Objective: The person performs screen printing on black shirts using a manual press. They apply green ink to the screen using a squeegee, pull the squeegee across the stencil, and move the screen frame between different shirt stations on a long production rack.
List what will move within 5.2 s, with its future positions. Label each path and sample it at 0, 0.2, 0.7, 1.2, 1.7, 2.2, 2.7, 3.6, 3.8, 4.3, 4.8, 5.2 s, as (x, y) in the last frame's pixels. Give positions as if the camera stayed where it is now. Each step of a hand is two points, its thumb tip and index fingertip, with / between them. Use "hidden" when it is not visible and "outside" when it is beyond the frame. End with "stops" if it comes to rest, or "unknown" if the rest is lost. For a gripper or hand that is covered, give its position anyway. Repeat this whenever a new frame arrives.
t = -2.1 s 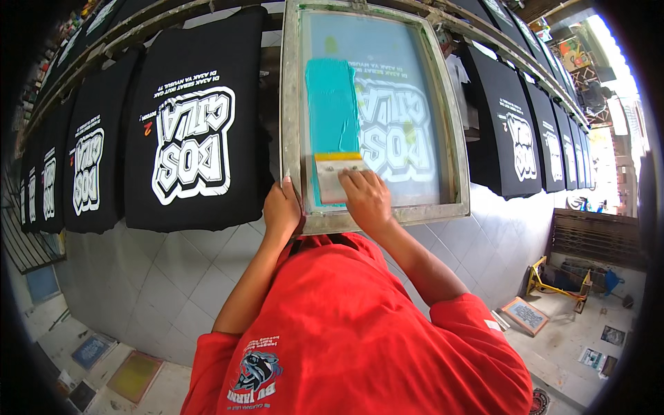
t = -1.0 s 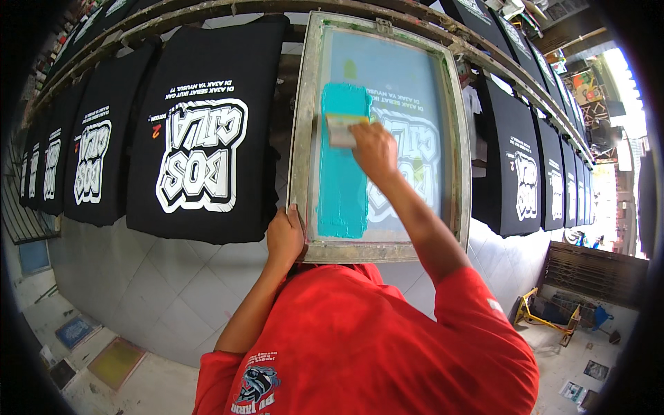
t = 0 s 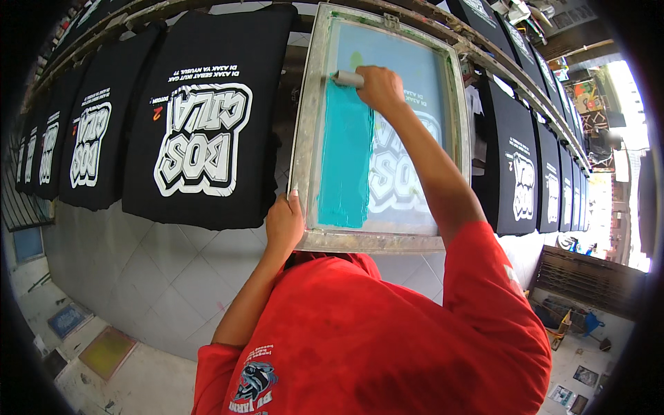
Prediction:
metal screen printing frame: (382, 127) (383, 124) (388, 127) (382, 129) (360, 135) (188, 131) (179, 126) (209, 113) (210, 107) (198, 105) (185, 113) (186, 112)
metal squeegee with yellow blade: (352, 79) (353, 111) (344, 201) (333, 217) (290, 224) (131, 227) (132, 214) (139, 207) (136, 210) (137, 209) stops
left hand: (294, 192)/(291, 203) (293, 189)/(290, 201) (292, 183)/(291, 194) (281, 182)/(281, 194) (229, 187)/(232, 201) (99, 198)/(110, 200) (103, 186)/(116, 192) (113, 175)/(121, 178) (103, 178)/(108, 183) (97, 181)/(102, 187) stops
right hand: (363, 87)/(359, 80) (369, 120)/(364, 113) (355, 217)/(354, 207) (447, 213)/(472, 205) (457, 230)/(446, 230) (273, 224)/(274, 234) (266, 214)/(270, 220) (283, 206)/(288, 208) (265, 217)/(274, 212) (266, 222)/(274, 210) (291, 171)/(322, 137) (282, 182)/(313, 150)

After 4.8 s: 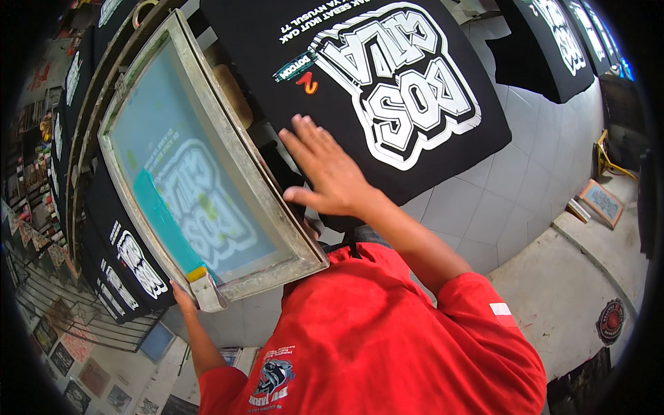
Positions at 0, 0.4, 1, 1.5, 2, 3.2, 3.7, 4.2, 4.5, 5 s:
metal screen printing frame: (189, 168) (189, 167) (189, 167) (191, 167) (185, 167) (177, 180) stops
left hand: (169, 280)/(177, 278) (170, 281)/(177, 278) (169, 281)/(178, 277) (170, 279)/(180, 275) (169, 272)/(172, 270) (557, 102)/(548, 76) (547, 47)/(542, 29) (540, 102)/(541, 114) (507, 237)/(507, 155) (366, 360)/(348, 334)
right hand: (285, 194)/(290, 132) (284, 212)/(292, 150) (286, 227)/(293, 159) (305, 278)/(302, 217) (363, 264)/(362, 249) (498, 172)/(493, 174) (504, 175)/(499, 177) (506, 171)/(503, 173) (542, 168)/(517, 166) (355, 309)/(327, 288)

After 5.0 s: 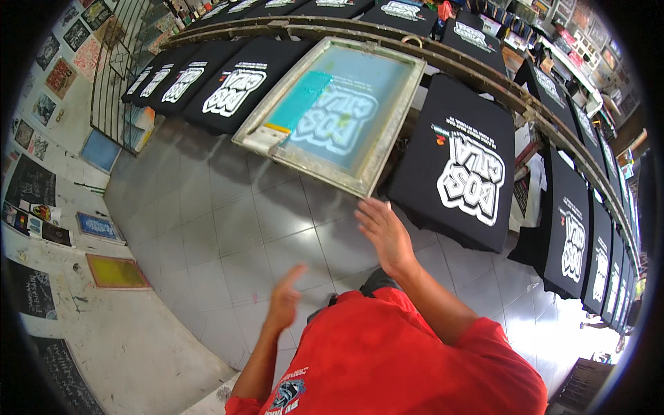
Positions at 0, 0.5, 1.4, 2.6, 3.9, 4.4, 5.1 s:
metal squeegee with yellow blade: (266, 139) (266, 139) (266, 138) (310, 76) (324, 68) (306, 92) (267, 144)
left hand: (296, 292)/(302, 267) (216, 151)/(222, 157) (256, 131)/(256, 140) stops
right hand: (390, 203)/(366, 200) (381, 205)/(368, 210) (258, 161)/(269, 138) (313, 81)/(314, 76) (326, 72)/(328, 67) (313, 97)/(311, 93) (253, 163)/(267, 143)

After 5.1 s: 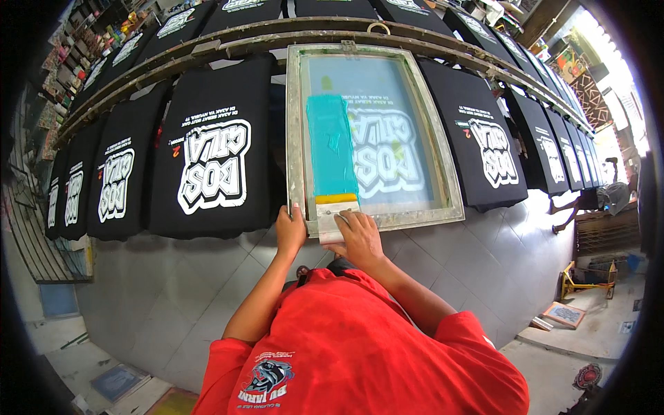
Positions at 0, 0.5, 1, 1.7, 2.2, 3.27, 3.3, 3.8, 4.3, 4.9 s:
metal screen printing frame: (368, 133) (363, 130) (262, 148) (199, 150) (202, 150) (203, 150) (202, 151) (191, 153) stops
metal squeegee with yellow blade: (337, 218) (339, 216) (235, 246) (178, 228) (177, 226) (165, 227) (167, 227) (164, 197) (160, 173) (172, 147)
left hand: (295, 203)/(294, 211) (294, 202)/(293, 209) (187, 236)/(195, 239) (149, 219)/(156, 225) (149, 219)/(157, 222) (156, 219)/(161, 223) stops
right hand: (330, 247)/(337, 217) (464, 183)/(457, 197) (397, 207)/(392, 216) (303, 197)/(308, 213) (302, 196)/(307, 210) (170, 255)/(165, 233) (170, 253)/(165, 233) (173, 201)/(169, 196) (167, 178)/(165, 172) (178, 150)/(177, 145)

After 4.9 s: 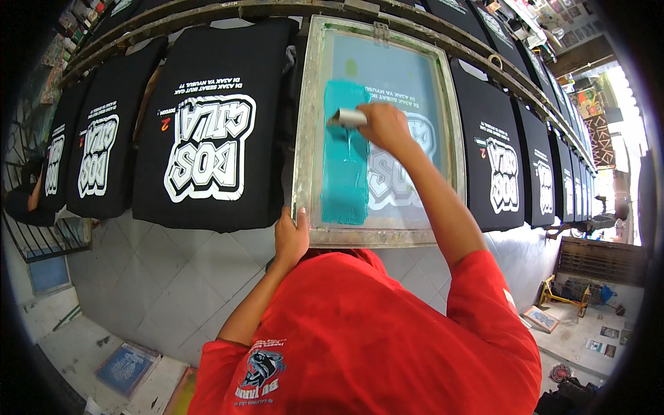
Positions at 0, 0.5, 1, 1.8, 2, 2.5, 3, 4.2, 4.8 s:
metal screen printing frame: (381, 130) (379, 128) (377, 127) (380, 131) (380, 129) (387, 135) (379, 133) (187, 127) (198, 123)
metal squeegee with yellow blade: (350, 118) (347, 132) (348, 137) (351, 120) (351, 163) (341, 220) (342, 218) (158, 209) (167, 211)
left hand: (302, 208)/(299, 212) (302, 213)/(300, 218) (303, 212)/(301, 217) (302, 209)/(298, 213) (301, 207)/(296, 211) (298, 201)/(293, 206) (298, 203)/(293, 207) (126, 196)/(134, 199) (133, 197)/(140, 200)
right hand: (362, 126)/(359, 119) (360, 142)/(352, 134) (362, 147)/(352, 138) (369, 130)/(364, 124) (367, 173)/(362, 164) (334, 254)/(349, 224) (466, 205)/(460, 211) (298, 204)/(300, 217) (311, 202)/(310, 214)

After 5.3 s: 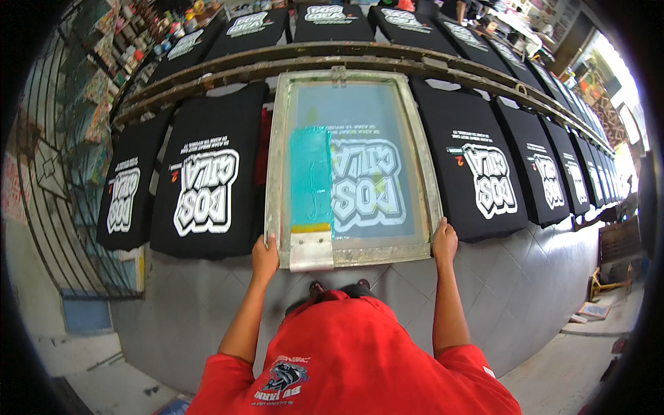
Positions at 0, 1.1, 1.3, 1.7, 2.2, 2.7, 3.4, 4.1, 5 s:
metal screen printing frame: (350, 161) (341, 165) (340, 165) (339, 161) (341, 161) (341, 160) (338, 160) (348, 161) (268, 175)
metal squeegee with yellow blade: (311, 247) (319, 207) (322, 238) (313, 129) (317, 158) (321, 172) (318, 170) (319, 245) (251, 259)
left hand: (270, 234)/(268, 237) (281, 232)/(280, 238) (280, 234)/(280, 240) (279, 236)/(277, 243) (279, 241)/(278, 247) (280, 240)/(279, 248) (279, 238)/(278, 244) (278, 233)/(277, 239) (197, 248)/(204, 251)
right hand: (442, 219)/(440, 228) (326, 211)/(322, 207) (329, 236)/(324, 230) (320, 133)/(316, 127) (324, 159)/(318, 155) (328, 177)/(320, 170) (326, 170)/(321, 165) (311, 272)/(315, 246) (396, 242)/(395, 251)

